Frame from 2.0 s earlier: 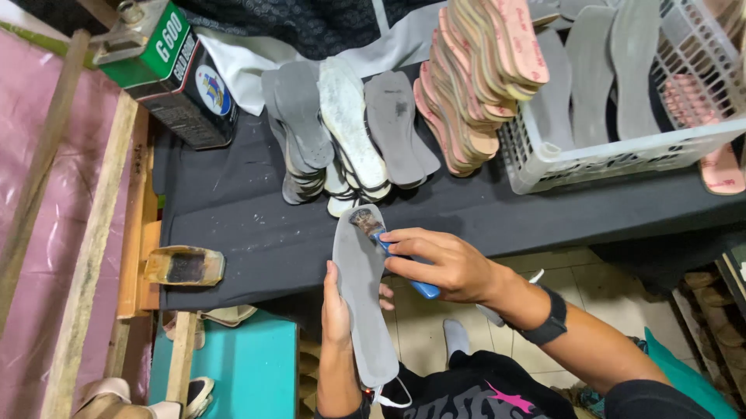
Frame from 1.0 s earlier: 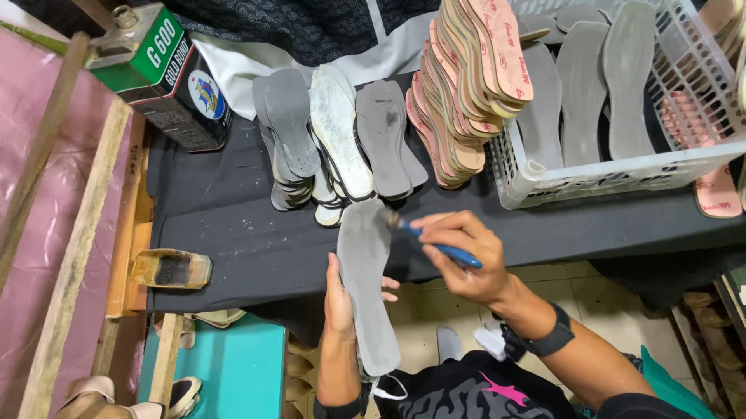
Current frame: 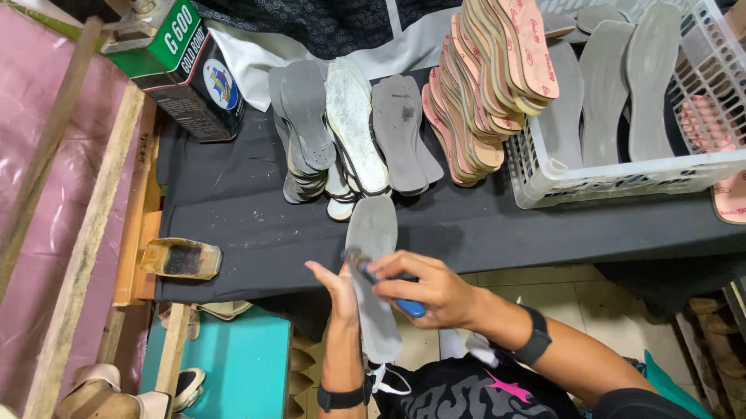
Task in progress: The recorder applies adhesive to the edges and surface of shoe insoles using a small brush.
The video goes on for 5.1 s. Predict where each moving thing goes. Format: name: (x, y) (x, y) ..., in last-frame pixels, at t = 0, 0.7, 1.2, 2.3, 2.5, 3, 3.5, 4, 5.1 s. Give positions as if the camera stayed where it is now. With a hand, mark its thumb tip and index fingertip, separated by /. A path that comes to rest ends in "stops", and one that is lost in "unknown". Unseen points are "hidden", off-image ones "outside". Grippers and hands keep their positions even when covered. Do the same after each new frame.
gray shoe insole: (373, 279) (367, 283) (370, 283) (368, 290) (364, 286) (368, 285) (374, 285) (370, 274) (373, 259)
small blue-handled brush: (384, 283) (396, 296) (385, 310) (407, 252) (397, 315) (402, 283) (410, 245) (411, 289) (404, 273)
left hand: (308, 265)/(363, 239) (299, 268)/(376, 248) (303, 263)/(368, 240) (337, 253)/(382, 250) (330, 251)/(369, 239) (338, 246)/(378, 238) (342, 245)/(384, 239) (332, 242)/(367, 233) (340, 233)/(381, 224)
right hand: (389, 299)/(379, 285) (395, 313)/(391, 306) (396, 323)/(381, 316) (407, 257)/(403, 249) (407, 326)/(393, 320) (406, 294)/(394, 284) (408, 265)/(404, 250) (409, 304)/(405, 297) (404, 282)/(399, 273)

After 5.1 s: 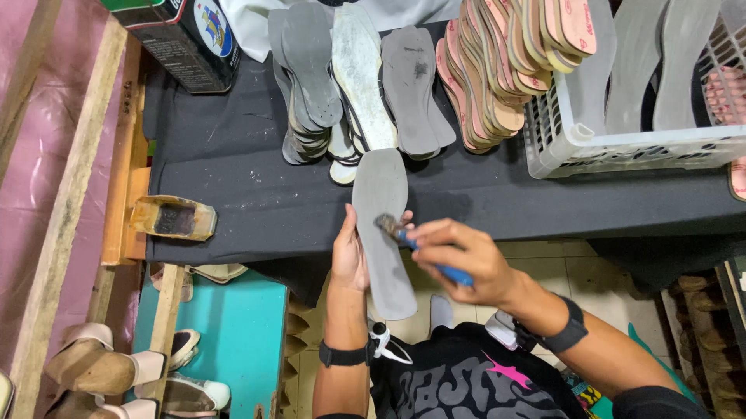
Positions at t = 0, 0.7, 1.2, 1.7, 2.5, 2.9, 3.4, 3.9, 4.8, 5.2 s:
gray shoe insole: (382, 234) (319, 219) (251, 206) (207, 203) (229, 217) (237, 223) (248, 223) (250, 222) (309, 228) (316, 230)
small blue-handled brush: (423, 249) (345, 309) (265, 300) (225, 305) (205, 273) (220, 281) (222, 323) (225, 337) (317, 275) (367, 310)
left hand: (349, 206)/(391, 198) (279, 194)/(331, 194) (207, 187)/(264, 181) (158, 196)/(212, 177) (192, 204)/(241, 193) (202, 206)/(242, 195) (218, 203)/(256, 196) (214, 201)/(258, 194) (269, 210)/(320, 200) (275, 215)/(324, 202)
right hand: (421, 259)/(418, 250) (347, 316)/(340, 312) (271, 309)/(257, 304) (224, 309)/(215, 305) (222, 285)/(199, 276) (214, 299)/(207, 293) (223, 341)/(216, 338) (222, 353)/(219, 347) (321, 272)/(317, 268) (371, 314)/(365, 310)

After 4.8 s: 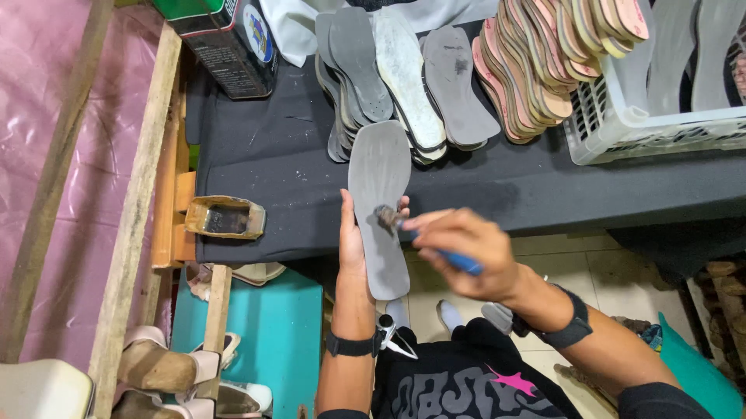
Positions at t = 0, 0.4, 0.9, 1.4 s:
gray shoe insole: (379, 209) (387, 211) (425, 223) (423, 236)
small blue-handled brush: (428, 241) (471, 277) (497, 241) (482, 232)
left hand: (342, 191)/(387, 183) (349, 196)/(392, 184) (387, 205)/(432, 197) (388, 214)/(424, 208)
right hand: (432, 239)/(429, 234) (475, 281)/(469, 278) (492, 254)/(480, 247) (480, 248)/(475, 241)

